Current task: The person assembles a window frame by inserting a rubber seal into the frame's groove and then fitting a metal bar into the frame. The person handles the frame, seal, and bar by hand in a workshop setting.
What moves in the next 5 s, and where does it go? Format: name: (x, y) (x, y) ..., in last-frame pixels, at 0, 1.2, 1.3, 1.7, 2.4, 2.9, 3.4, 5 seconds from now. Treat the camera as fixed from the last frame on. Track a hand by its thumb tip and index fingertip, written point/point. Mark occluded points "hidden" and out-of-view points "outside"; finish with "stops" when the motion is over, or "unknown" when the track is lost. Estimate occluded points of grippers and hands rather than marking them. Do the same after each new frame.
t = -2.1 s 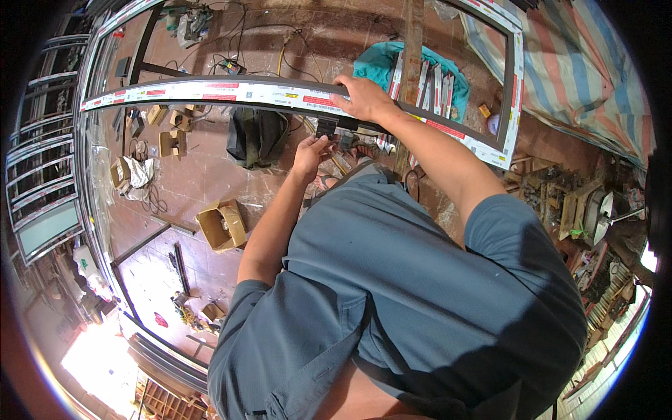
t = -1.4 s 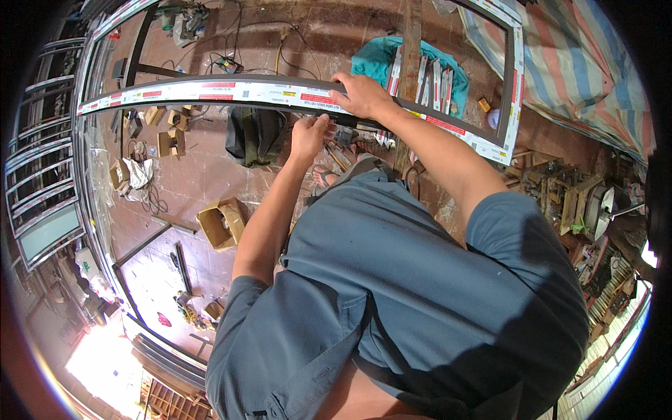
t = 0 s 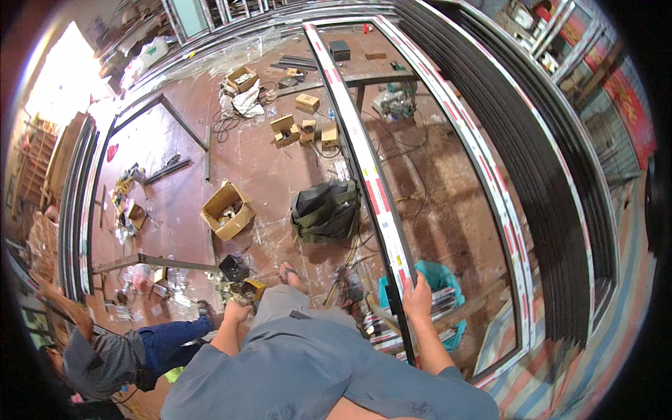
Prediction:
left hand: (252, 307)/(245, 308) (201, 270)/(199, 273) (198, 260)/(197, 264) (204, 183)/(203, 188) (209, 141)/(207, 148) (201, 75)/(201, 77) (201, 96)/(198, 101) (344, 15)/(342, 17)
right hand: (407, 280)/(418, 271) (383, 216)/(411, 205) (388, 219)/(414, 208) (391, 191)/(418, 182) (351, 85)/(372, 84) (262, 46)/(268, 46) (295, 24)/(301, 19) (337, 33)/(348, 38)

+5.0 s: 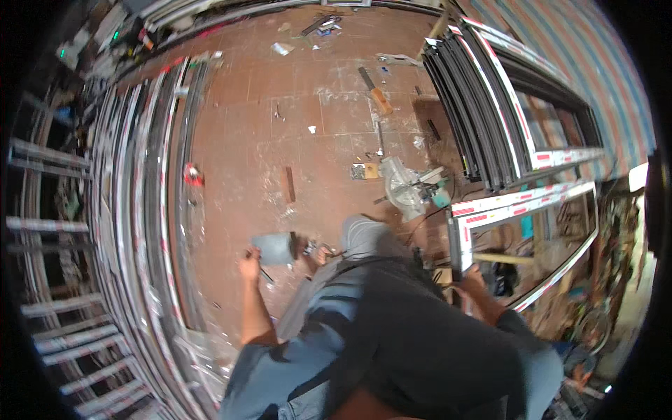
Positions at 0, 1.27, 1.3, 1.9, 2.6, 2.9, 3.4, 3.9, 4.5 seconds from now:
short dark aluminium bar with white and red film: (314, 25) (314, 25) (314, 25) (314, 25) (314, 25) (314, 25) (316, 23) (311, 15) (285, 18)
left hand: (256, 248)/(255, 252) (258, 76)/(256, 80) (257, 74)/(255, 78) (260, 18)/(259, 18) (275, 12)/(273, 12) (271, 7)/(272, 8) stops
right hand: (450, 286)/(475, 269) (361, 88)/(371, 94) (360, 87)/(370, 95) (323, 13)/(328, 17) (302, 26)/(308, 30) (293, 30)/(296, 36) (300, 29)/(312, 35) (307, 18)/(306, 24) (271, 23)/(273, 36)

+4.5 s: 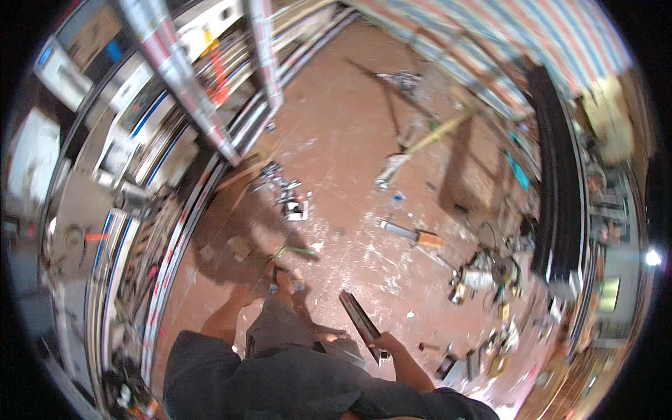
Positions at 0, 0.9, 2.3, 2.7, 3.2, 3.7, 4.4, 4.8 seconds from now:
short dark aluminium bar with white and red film: (364, 325) outside (525, 367) (564, 345) (547, 352) (558, 318) (591, 259) (596, 229)
left hand: (263, 298)/(254, 293) (440, 352)/(443, 340) (559, 305)/(563, 298) (565, 289)/(564, 279) (567, 288)/(571, 275) (566, 282)/(570, 274) (583, 251)/(586, 247) (589, 234)/(586, 232)
right hand: (364, 346)/(377, 344) outside (515, 370)/(512, 370) (555, 355)/(552, 350) (542, 356)/(536, 358) (552, 323)/(551, 323) (587, 267)/(586, 263) (596, 237)/(592, 232)

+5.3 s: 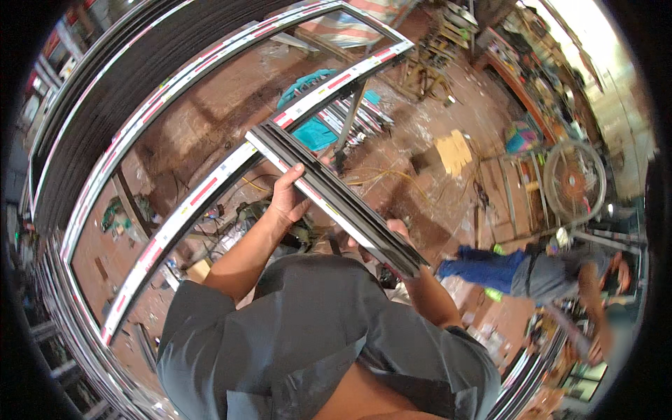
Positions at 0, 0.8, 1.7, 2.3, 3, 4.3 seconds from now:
short dark aluminium bar with white and red film: (334, 197) (348, 124) (341, 100) (323, 24) (340, 113) (342, 116)
left hand: (300, 163)/(321, 156) (315, 117)/(322, 128) (311, 112)/(317, 118) (337, 83)/(338, 94) (318, 124)/(320, 128) (330, 125)/(325, 132)
right hand: (398, 215)/(353, 219) (393, 106)/(386, 113) (377, 89)/(363, 86) (335, 37)/(328, 29) (377, 85)/(367, 76) (382, 88)/(373, 78)

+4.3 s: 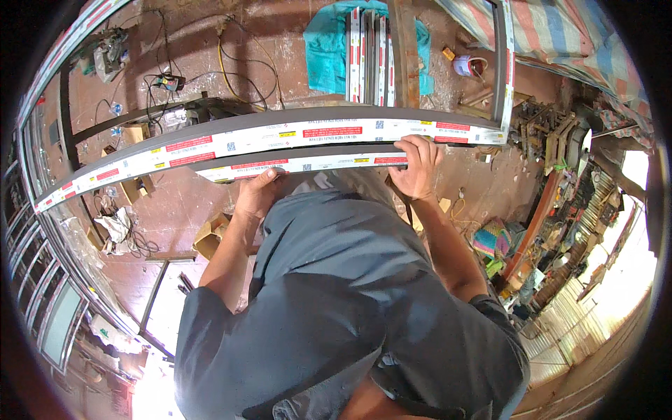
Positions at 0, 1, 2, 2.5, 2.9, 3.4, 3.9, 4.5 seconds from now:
short dark aluminium bar with white and red film: (302, 164) (300, 173) (299, 152) (329, 137) (338, 143) (325, 136) stops
left hand: (270, 174)/(275, 156) (269, 184)/(274, 169) (266, 179)/(254, 176) (309, 152)/(327, 89) (307, 150)/(328, 91) (283, 153)/(306, 89) (278, 170)/(306, 90) (272, 158)/(308, 95)
right hand: (395, 162)/(399, 146) (396, 167)/(401, 151) (377, 149)/(374, 101) (366, 150)/(374, 98) (376, 161)/(399, 155) (362, 132)/(360, 124) (363, 139)/(359, 129) (367, 139)/(367, 129)

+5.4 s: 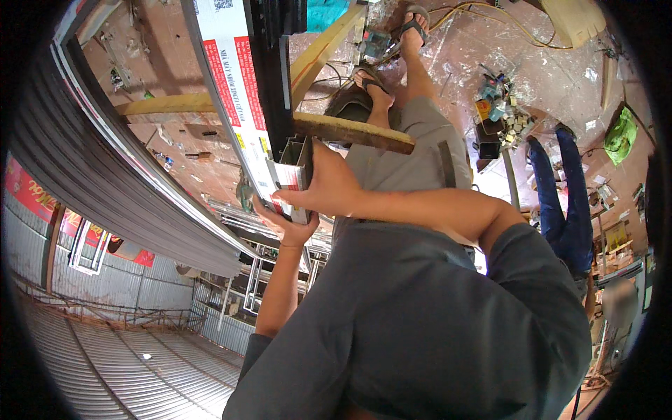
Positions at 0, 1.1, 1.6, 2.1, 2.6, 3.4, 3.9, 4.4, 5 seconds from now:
short dark aluminium bar with white and red film: (293, 184) (316, 170) (332, 184) (333, 168) (331, 154) (337, 151) (333, 156) (333, 162) (332, 164)
small black hinge: hidden hidden hidden (302, 182) (301, 175) (306, 169) (306, 167) (310, 169) (311, 172)
left hand: (312, 208)/(255, 195) (330, 189)/(259, 177) (290, 178)/(264, 157) (305, 190)/(296, 186) (304, 187)/(298, 182) (313, 186)/(315, 175) (322, 184)/(317, 175) stops
right hand: (279, 198)/(297, 145) (304, 176)/(317, 143) (334, 176)/(324, 154) (343, 136)/(315, 127) (345, 115)/(311, 121) (358, 120)/(327, 123) (355, 122)/(321, 124) (335, 144)/(328, 143) (329, 145)/(325, 142)

